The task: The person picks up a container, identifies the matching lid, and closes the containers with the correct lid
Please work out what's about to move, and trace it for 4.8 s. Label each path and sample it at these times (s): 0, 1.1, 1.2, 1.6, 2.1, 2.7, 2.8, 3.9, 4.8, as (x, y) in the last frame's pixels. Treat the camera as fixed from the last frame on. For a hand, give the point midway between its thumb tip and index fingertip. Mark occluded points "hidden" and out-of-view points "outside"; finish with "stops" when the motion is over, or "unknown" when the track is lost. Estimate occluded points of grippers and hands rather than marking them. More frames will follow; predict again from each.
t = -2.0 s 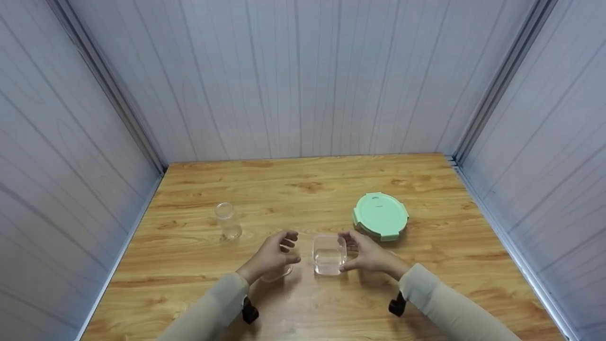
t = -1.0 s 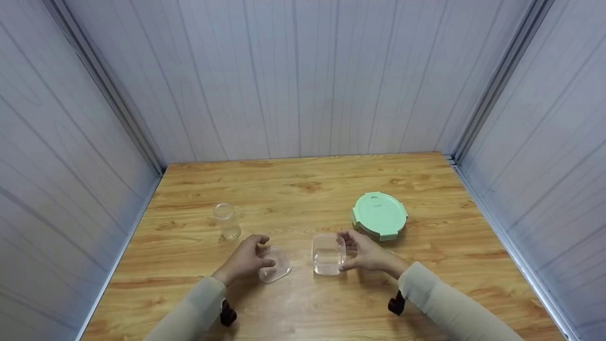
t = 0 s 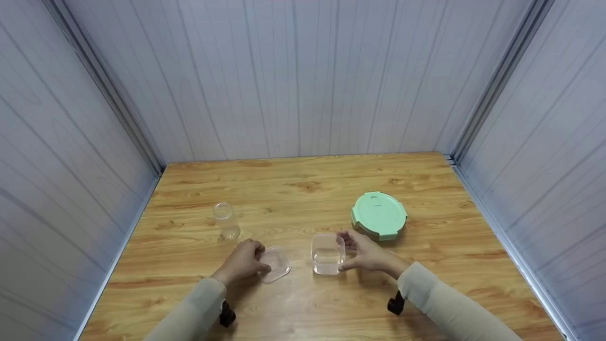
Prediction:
translucent square lid: (274, 265) (275, 260) (275, 260) (276, 257) (279, 250) (282, 243) (282, 240) (302, 223) (324, 233)
left hand: (265, 260) (266, 250) (266, 249) (267, 247) (271, 242) (273, 235) (273, 233) (293, 216) (314, 225)

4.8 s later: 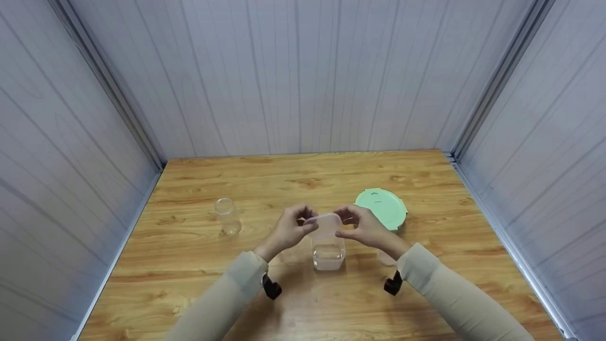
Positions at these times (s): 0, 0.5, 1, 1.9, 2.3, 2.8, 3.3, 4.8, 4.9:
translucent square lid: (325, 228) (328, 227) (328, 228) (330, 235) (329, 233) (327, 235) (326, 239) (329, 245) (329, 245)
left hand: (315, 220) (319, 225) (323, 228) (325, 233) (323, 232) (322, 233) (322, 238) stops
right hand: (330, 221) (333, 224) (337, 226) (337, 231) (333, 229) (328, 234) (329, 237) (331, 244) (331, 244)

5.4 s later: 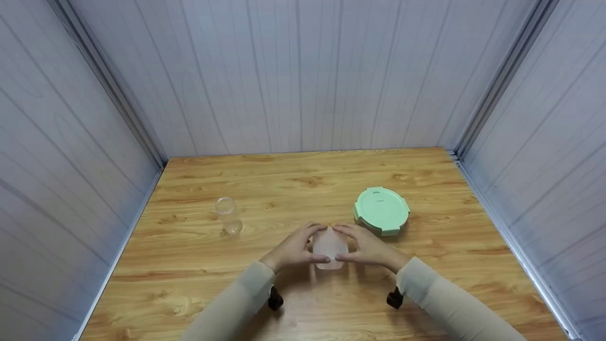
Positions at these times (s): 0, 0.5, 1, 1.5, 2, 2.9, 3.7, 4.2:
clear square plastic container: (330, 253) (330, 253) (330, 253) (330, 253) (331, 253) (331, 252) (323, 230) (321, 220)
translucent square lid: (330, 244) (331, 245) (330, 244) (330, 244) (330, 243) (330, 243) (323, 222) (320, 211)
left hand: (327, 240) (327, 242) (325, 239) (316, 236) (316, 237) (317, 244) (310, 224) (309, 213)
right hand: (331, 240) (331, 240) (331, 240) (338, 235) (338, 236) (340, 238) (335, 218) (332, 206)

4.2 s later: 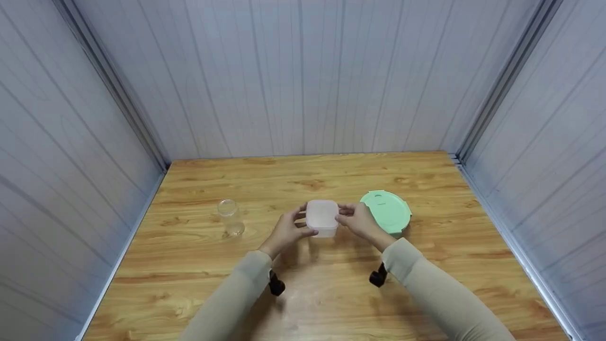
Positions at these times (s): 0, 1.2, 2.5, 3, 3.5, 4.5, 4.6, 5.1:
left hand: (311, 215) (308, 209) (298, 212) (294, 217) (286, 223) (257, 231) (254, 230) (237, 227)

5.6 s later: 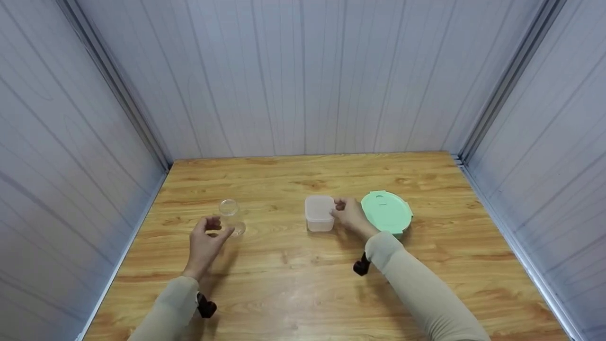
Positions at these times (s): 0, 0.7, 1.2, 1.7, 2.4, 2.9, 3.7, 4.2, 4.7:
clear cylindrical jar: (232, 218) (232, 218) (232, 218) (232, 217) (234, 217) (243, 216) (262, 216) (275, 218) (286, 221)
left hand: (223, 221) (218, 215) (223, 212) (230, 211) (233, 208) (241, 208) (263, 211) (275, 214) (287, 217)

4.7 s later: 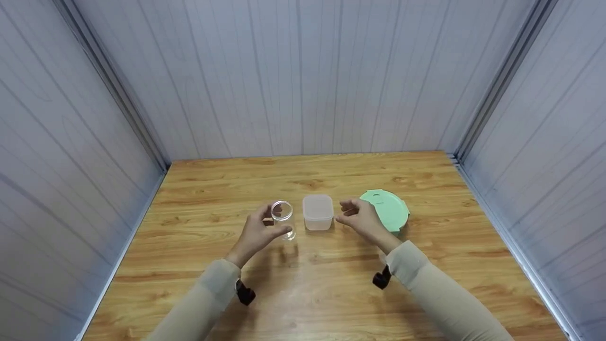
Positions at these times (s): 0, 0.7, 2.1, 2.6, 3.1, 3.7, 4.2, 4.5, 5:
clear cylindrical jar: (284, 220) (299, 226) (320, 237) (324, 246) (327, 252) stops
left hand: (285, 216) (300, 222) (321, 233) (326, 240) (329, 247) stops
right hand: (334, 208) (331, 218) (325, 238) (330, 246) (332, 252) (332, 255) (332, 256) (332, 255) (339, 252)

